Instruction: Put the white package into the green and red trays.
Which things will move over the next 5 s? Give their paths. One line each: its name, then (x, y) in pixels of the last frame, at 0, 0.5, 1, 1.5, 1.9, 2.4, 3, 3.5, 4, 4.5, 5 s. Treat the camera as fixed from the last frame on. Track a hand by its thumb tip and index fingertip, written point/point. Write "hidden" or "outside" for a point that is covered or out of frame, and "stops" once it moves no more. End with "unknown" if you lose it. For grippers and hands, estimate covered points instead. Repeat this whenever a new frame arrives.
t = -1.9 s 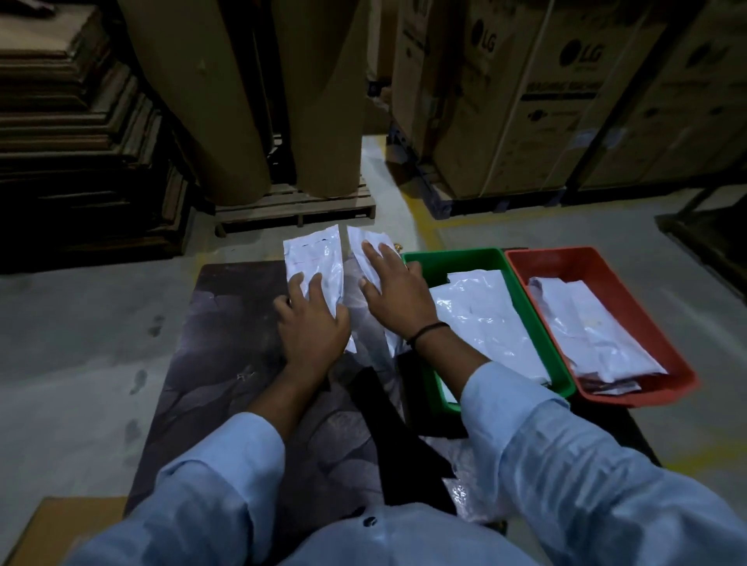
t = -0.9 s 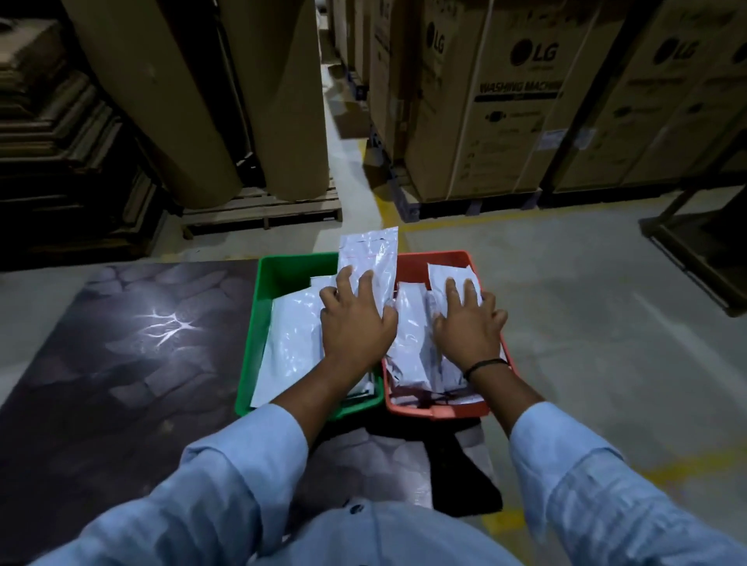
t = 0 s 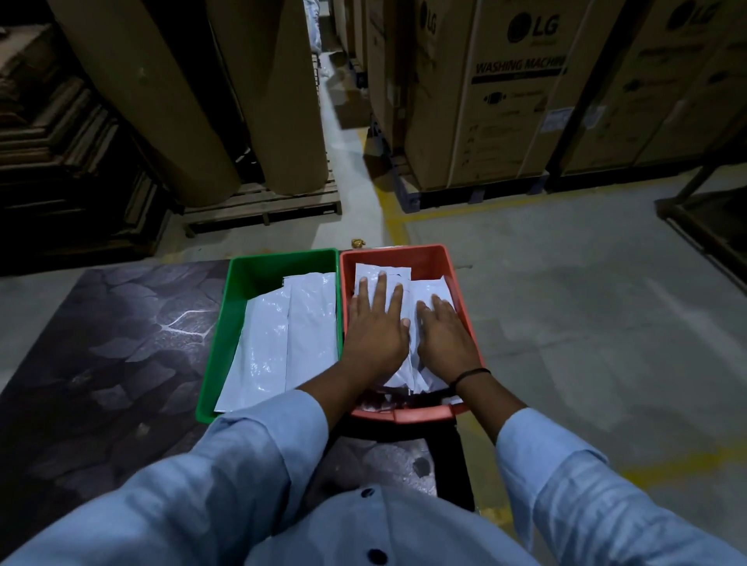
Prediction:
white plastic package: (382, 327) (379, 327) (381, 330) (381, 332) (366, 325) stops
white plastic package: (434, 327) (429, 324) (432, 328) (432, 327) (431, 329) (409, 335) stops
left hand: (405, 316)/(396, 282) (402, 325)/(388, 297) (404, 320)/(392, 294) (401, 314)/(392, 284) (378, 279)/(377, 259) (320, 281)/(320, 260) (292, 362)/(296, 334) (307, 419)/(311, 383) (299, 399)/(309, 373) (295, 380)/(302, 373) (297, 355)/(303, 349)
right hand: (426, 330)/(424, 299) (418, 327)/(418, 296) (419, 331)/(418, 299) (419, 343)/(417, 306) (426, 323)/(420, 294) (411, 330)/(396, 294) (352, 390)/(355, 362) (338, 413)/(354, 374) (328, 388)/(340, 350) (332, 369)/(336, 331) (343, 330)/(344, 295)

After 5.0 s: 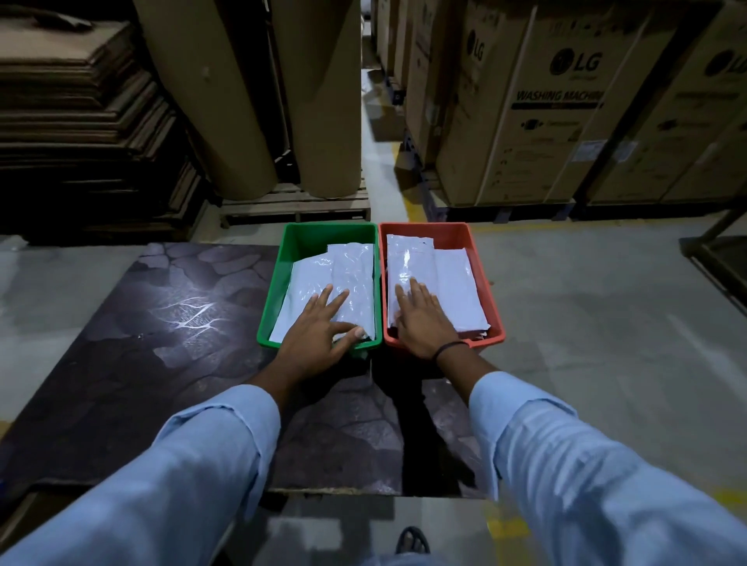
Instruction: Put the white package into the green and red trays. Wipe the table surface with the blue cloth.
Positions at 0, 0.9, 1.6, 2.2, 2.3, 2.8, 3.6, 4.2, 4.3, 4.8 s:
blue cloth: outside outside outside outside outside outside outside (3, 381) (30, 389) (129, 384)
left hand: (361, 328)/(360, 327) (368, 309)/(354, 297) (260, 339)/(257, 321) outside outside outside outside outside outside outside
right hand: (399, 313)/(400, 282) (391, 274)/(396, 253) (304, 325)/(315, 295) (13, 463)/(29, 420) outside outside outside outside outside (60, 440)/(85, 430)

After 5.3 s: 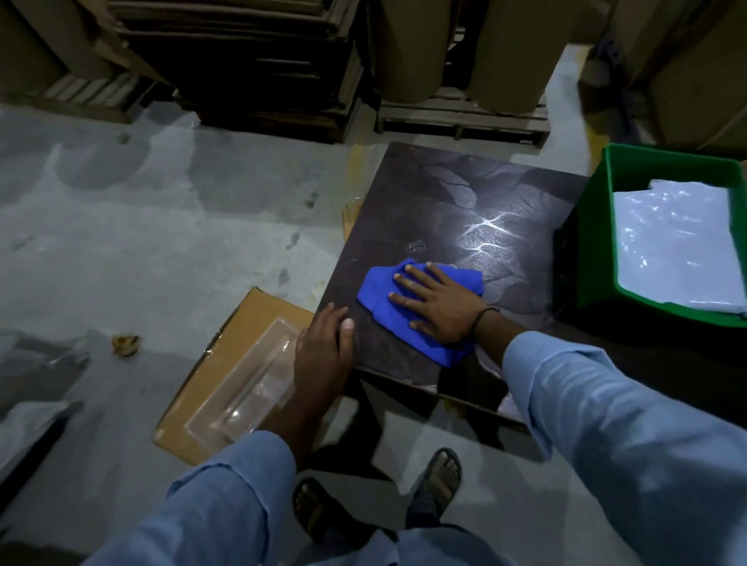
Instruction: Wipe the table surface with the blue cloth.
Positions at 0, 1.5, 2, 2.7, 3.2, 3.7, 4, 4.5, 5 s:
blue cloth: (420, 307) (424, 337) (425, 345) (444, 309) (430, 308) (430, 247) (414, 240) (463, 238) (462, 192)
left hand: (345, 321)/(344, 313) (365, 298)/(366, 268) (365, 298)/(366, 267) (364, 298)/(364, 266) (364, 297)/(364, 267) (366, 296)/(366, 264) (367, 297)/(367, 264) (402, 259)/(388, 227) (415, 229)/(397, 198)
right hand: (414, 323)/(401, 297) (390, 329)/(399, 293) (394, 328)/(402, 293) (414, 284)/(439, 263) (401, 289)/(413, 261) (399, 236)/(405, 211) (386, 238)/(386, 212) (434, 220)/(447, 198) (434, 174)/(449, 157)

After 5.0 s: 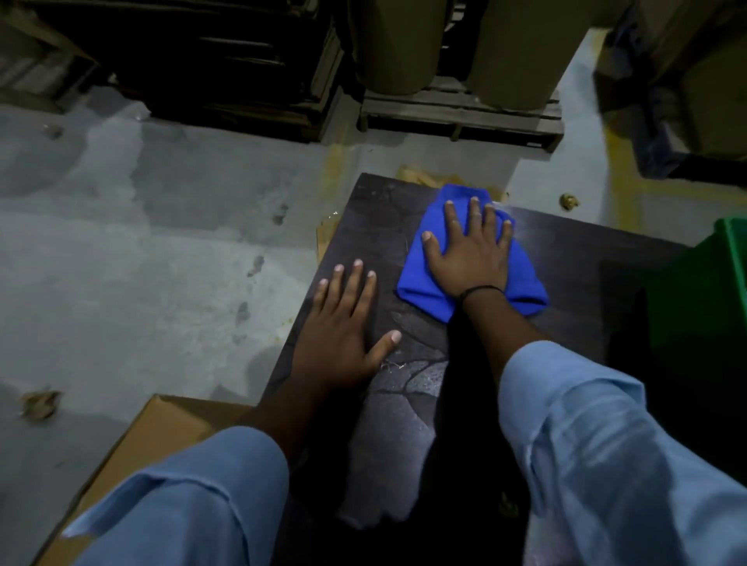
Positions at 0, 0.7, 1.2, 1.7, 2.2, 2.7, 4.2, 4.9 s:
blue cloth: (467, 257) (427, 255) (458, 288) (486, 276) (471, 315) (526, 379) (551, 328) (541, 450)
left hand: (393, 332)/(366, 276) (394, 332)/(367, 276) (393, 331)/(368, 274) (394, 331)/(367, 275) (392, 333)/(366, 276) (399, 335)/(371, 279) (445, 321)/(422, 262) (447, 330)/(417, 274)
right hand: (425, 235)/(448, 205) (388, 255)/(387, 215) (421, 276)/(425, 234) (441, 266)/(452, 228) (435, 296)/(443, 254) (480, 348)/(504, 306) (514, 294)/(555, 268) (486, 410)/(523, 365)

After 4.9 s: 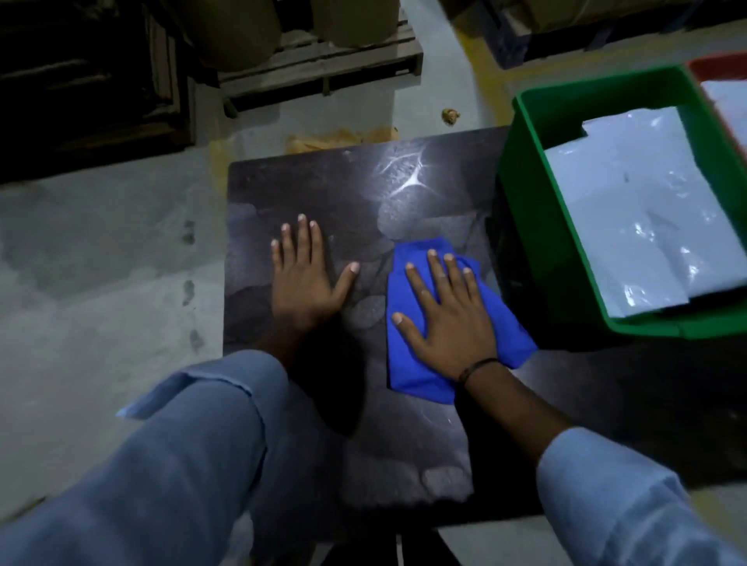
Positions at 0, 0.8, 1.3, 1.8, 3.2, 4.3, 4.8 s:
blue cloth: (451, 323) (450, 268) (492, 329) (493, 343) (486, 370) (607, 438) (725, 391)
left hand: (351, 266)/(310, 231) (414, 362)/(380, 316) (411, 358)/(380, 315) (414, 361)/(381, 315) (412, 360)/(380, 315) (458, 382)/(425, 330) (537, 403)/(512, 349)
right hand: (402, 314)/(418, 268) (410, 263)/(425, 223) (445, 310)/(461, 267) (448, 330)/(465, 285) (440, 367)/(448, 315) (563, 416)/(581, 370) (684, 365)/(702, 327)

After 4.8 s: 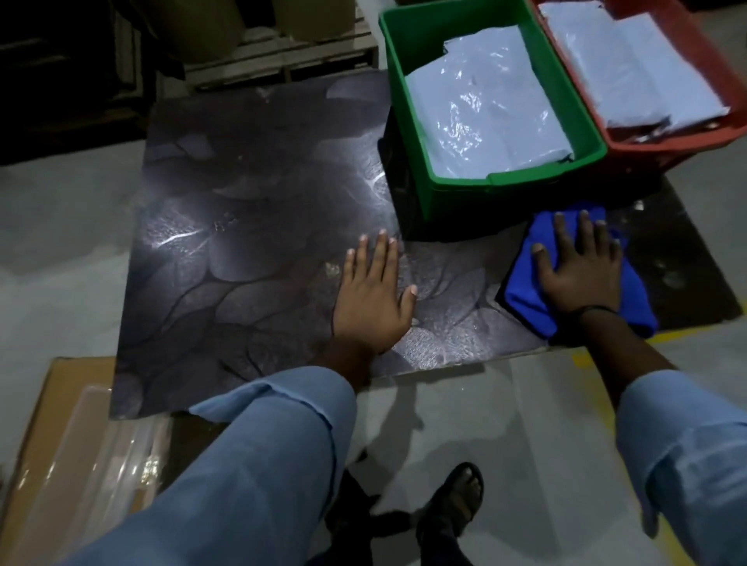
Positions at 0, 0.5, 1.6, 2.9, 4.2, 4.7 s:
blue cloth: (577, 274) (513, 309) (522, 310) (653, 287) (602, 293) (499, 301)
left hand: (409, 288)/(389, 244) (409, 288)/(389, 243) (417, 290)/(397, 250) (547, 301)/(527, 250) (530, 294)/(522, 255) (338, 293)/(308, 259)
right hand: (539, 252)/(561, 224) (476, 303)/(477, 258) (476, 304)/(497, 257) (620, 273)/(643, 234) (563, 276)/(581, 240) (437, 294)/(437, 260)

